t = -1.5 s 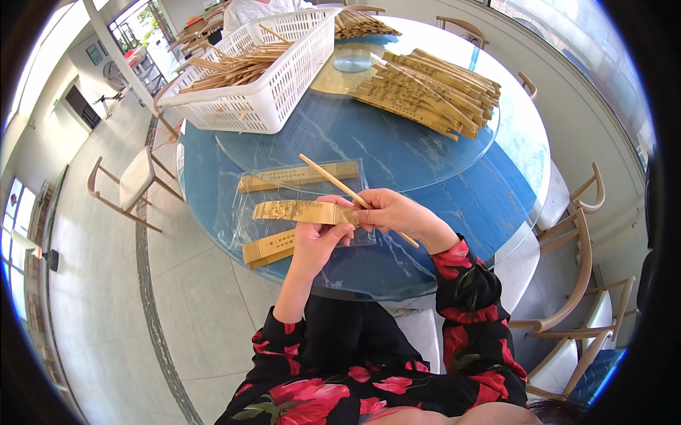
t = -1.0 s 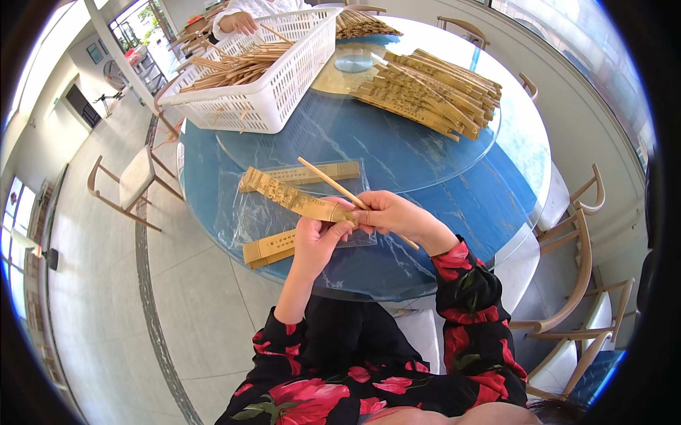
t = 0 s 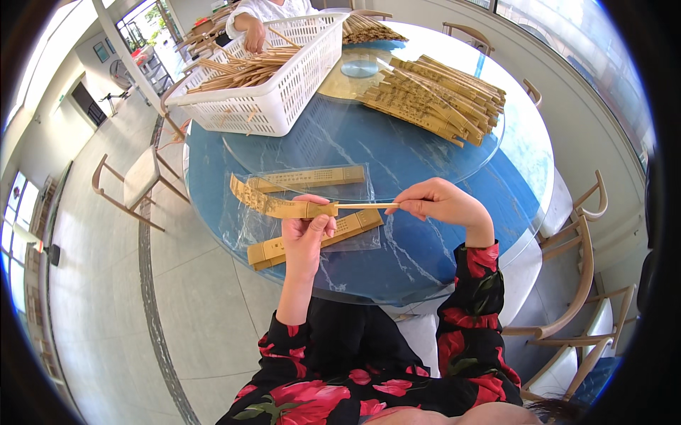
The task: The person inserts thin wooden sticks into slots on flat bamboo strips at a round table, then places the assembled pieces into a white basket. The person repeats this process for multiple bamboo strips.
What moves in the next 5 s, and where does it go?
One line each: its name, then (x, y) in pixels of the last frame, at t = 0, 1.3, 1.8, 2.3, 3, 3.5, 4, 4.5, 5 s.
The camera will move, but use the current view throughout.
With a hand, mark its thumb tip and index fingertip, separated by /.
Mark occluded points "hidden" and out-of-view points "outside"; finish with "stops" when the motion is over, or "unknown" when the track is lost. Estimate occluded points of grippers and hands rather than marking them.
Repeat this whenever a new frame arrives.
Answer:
printed tan chopstick sleeve: (279, 208) (292, 212) (250, 209) (260, 196) (276, 197) (277, 206) (275, 195) (272, 220) (276, 232)
thin wooden chopstick: (385, 205) (379, 225) (346, 217) (335, 218) hidden hidden hidden hidden hidden
left hand: (325, 212)/(321, 202) (349, 225)/(348, 199) (264, 205)/(283, 203) (294, 203)/(311, 206) (317, 211)/(333, 216) (305, 217)/(313, 203) (330, 224)/(337, 222) (320, 221)/(328, 215) (325, 233)/(335, 226)
right hand: (401, 205)/(390, 210) (356, 222)/(357, 216) (372, 216)/(364, 219) (355, 222)/(353, 218) (348, 226)/(343, 220) (357, 219)/(353, 229) (351, 232)/(347, 245) (311, 90)/(311, 86) (284, 59)/(283, 59)

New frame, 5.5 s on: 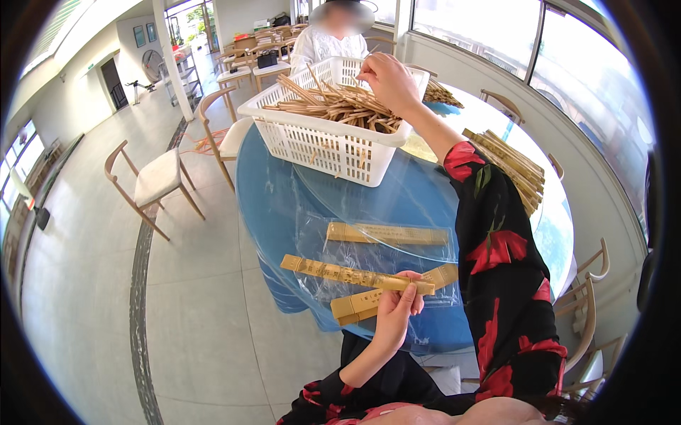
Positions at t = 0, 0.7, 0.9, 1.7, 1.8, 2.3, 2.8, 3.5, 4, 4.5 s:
printed tan chopstick sleeve: (356, 276) (339, 257) (329, 259) (294, 268) (295, 268) (299, 269) (296, 272) (315, 250) (325, 253) (331, 260)
thin wooden chopstick: (359, 85) (495, 230) (480, 235) (456, 250) (454, 251) (452, 252) (446, 259) hidden hidden hidden
left hand: (412, 281)/(420, 276) (397, 273)/(404, 265) (390, 273)/(396, 265) (372, 266)/(374, 253) (370, 267)/(373, 253) (370, 268)/(372, 252) (374, 269)/(374, 254) (388, 269)/(395, 262) (387, 265)/(400, 262) (260, 228)/(270, 210)
right hand: (358, 73)/(367, 71) (508, 178)/(511, 178) (486, 206)/(484, 204) (466, 251)/(455, 245) (464, 253)/(454, 245) (463, 254)/(451, 246) (456, 264)/(444, 256) (434, 283)/(434, 267) (432, 278)/(423, 260) (424, 290)/(415, 275)

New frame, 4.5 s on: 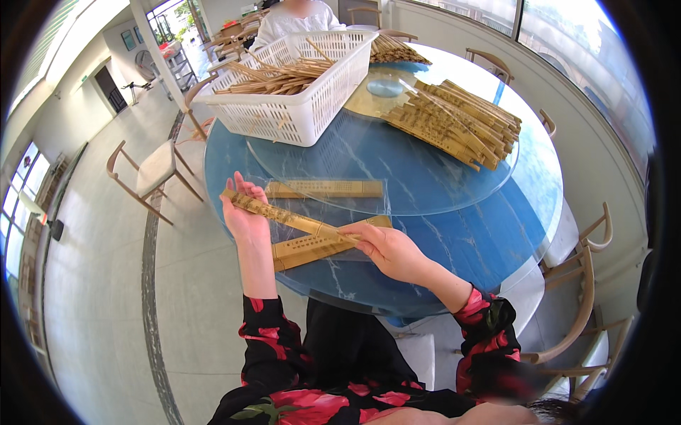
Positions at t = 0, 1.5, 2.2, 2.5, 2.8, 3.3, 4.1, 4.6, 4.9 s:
printed tan chopstick sleeve: (292, 220) (307, 230) (302, 217) (317, 200) (434, 126) (429, 140) (433, 153) (441, 155) (441, 155)
left hand: (219, 193)/(228, 178) (245, 194)/(251, 182) (248, 194)/(257, 194) (283, 198)/(295, 188) (309, 212)/(322, 209) (321, 217)/(332, 216) (292, 121)/(295, 121) (291, 75)/(292, 68) (300, 71)/(300, 72)
right hand: (357, 245)/(344, 228) (355, 251)/(341, 258) (362, 231)/(356, 240) (389, 192)/(378, 193) (485, 154)/(477, 153) (489, 146)/(498, 142) (434, 165)/(430, 156) (421, 172)/(416, 163) (407, 180)/(401, 171)

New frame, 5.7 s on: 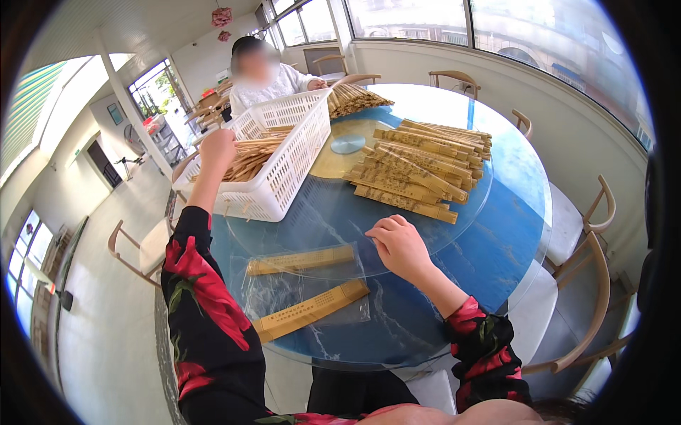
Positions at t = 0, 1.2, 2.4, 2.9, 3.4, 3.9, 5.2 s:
thin wooden chopstick: hidden (369, 252) (366, 239) (358, 246) (361, 234) (356, 257) (359, 260)
printed tan chopstick sleeve: hidden hidden (299, 295) (315, 282) (263, 281) (292, 292) (312, 273)
left hand: (232, 143)/(228, 146) (290, 293)/(289, 288) (297, 296)/(296, 289) (317, 282)/(316, 275) (289, 278)/(283, 273) (307, 286)/(300, 279) (362, 314)/(355, 309)
right hand: (377, 238)/(369, 235) (368, 257)/(356, 248) (367, 245)/(367, 240) (353, 256)/(361, 253) (359, 245)/(360, 236) (351, 275)/(349, 276) (362, 276)/(371, 273)

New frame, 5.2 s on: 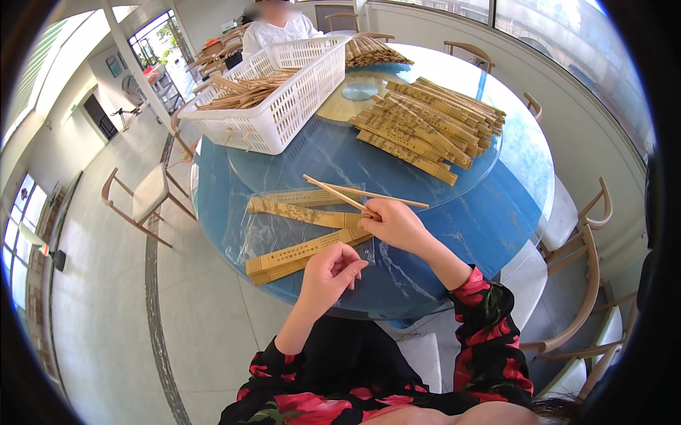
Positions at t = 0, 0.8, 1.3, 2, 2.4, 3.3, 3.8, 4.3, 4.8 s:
thin wooden chopstick: (360, 206) (358, 213) (362, 209) (393, 193) (397, 196) (363, 209) (362, 215) (363, 205) (366, 192)
printed tan chopstick sleeve: (311, 216) (302, 219) (307, 233) (296, 229) (296, 229) (312, 232) (313, 231) (315, 221) (317, 219)
left hand: (359, 263)/(352, 257) (349, 237)/(356, 219) (350, 237)/(354, 219) (326, 218)/(324, 205) (328, 218)/(321, 208) (354, 238)/(354, 222) (358, 239)/(359, 223) (356, 229)/(356, 217) (342, 220)/(334, 199)
right hand: (361, 223)/(371, 222) (364, 228)/(372, 228) (365, 223)/(370, 225) (397, 192)/(392, 190) (401, 197)/(397, 195) (370, 226)/(376, 224) (369, 233)/(373, 231) (364, 220)/(372, 222) (368, 210)/(375, 210)

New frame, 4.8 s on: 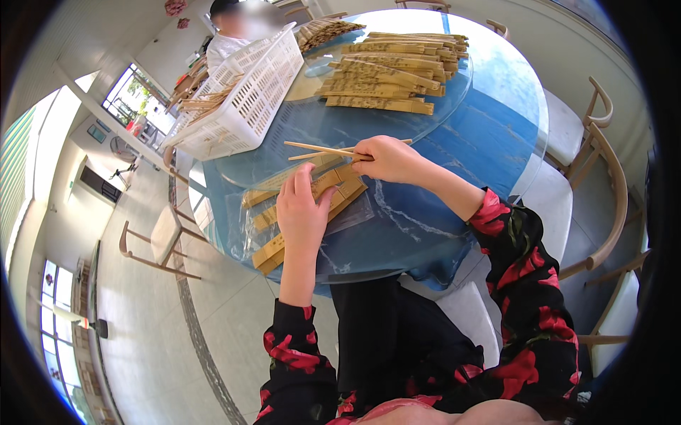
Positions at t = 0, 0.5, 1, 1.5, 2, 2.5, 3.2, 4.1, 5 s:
thin wooden chopstick: (347, 153) (344, 162) (344, 168) (345, 168) (371, 151) (375, 151) (338, 159) (343, 170) (345, 162)
printed tan chopstick sleeve: (306, 194) (304, 206) (309, 207) (308, 208) (290, 204) (291, 203) (310, 207) (306, 213) (308, 213)
left hand: (333, 188)/(315, 168) (342, 191)/(339, 171) (348, 196)/(343, 177) (343, 193)/(337, 178) (319, 183)/(311, 173) (322, 184)/(314, 172) (344, 193)/(338, 178) (349, 197)/(343, 183) (348, 193)/(338, 174)
right hand: (354, 169)/(363, 168) (350, 179)/(359, 183) (350, 185)/(356, 188) (348, 176)/(354, 182) (381, 149)/(374, 154) (384, 147)/(380, 153) (354, 177)/(357, 176) (352, 187)/(361, 189) (354, 183)/(358, 181)

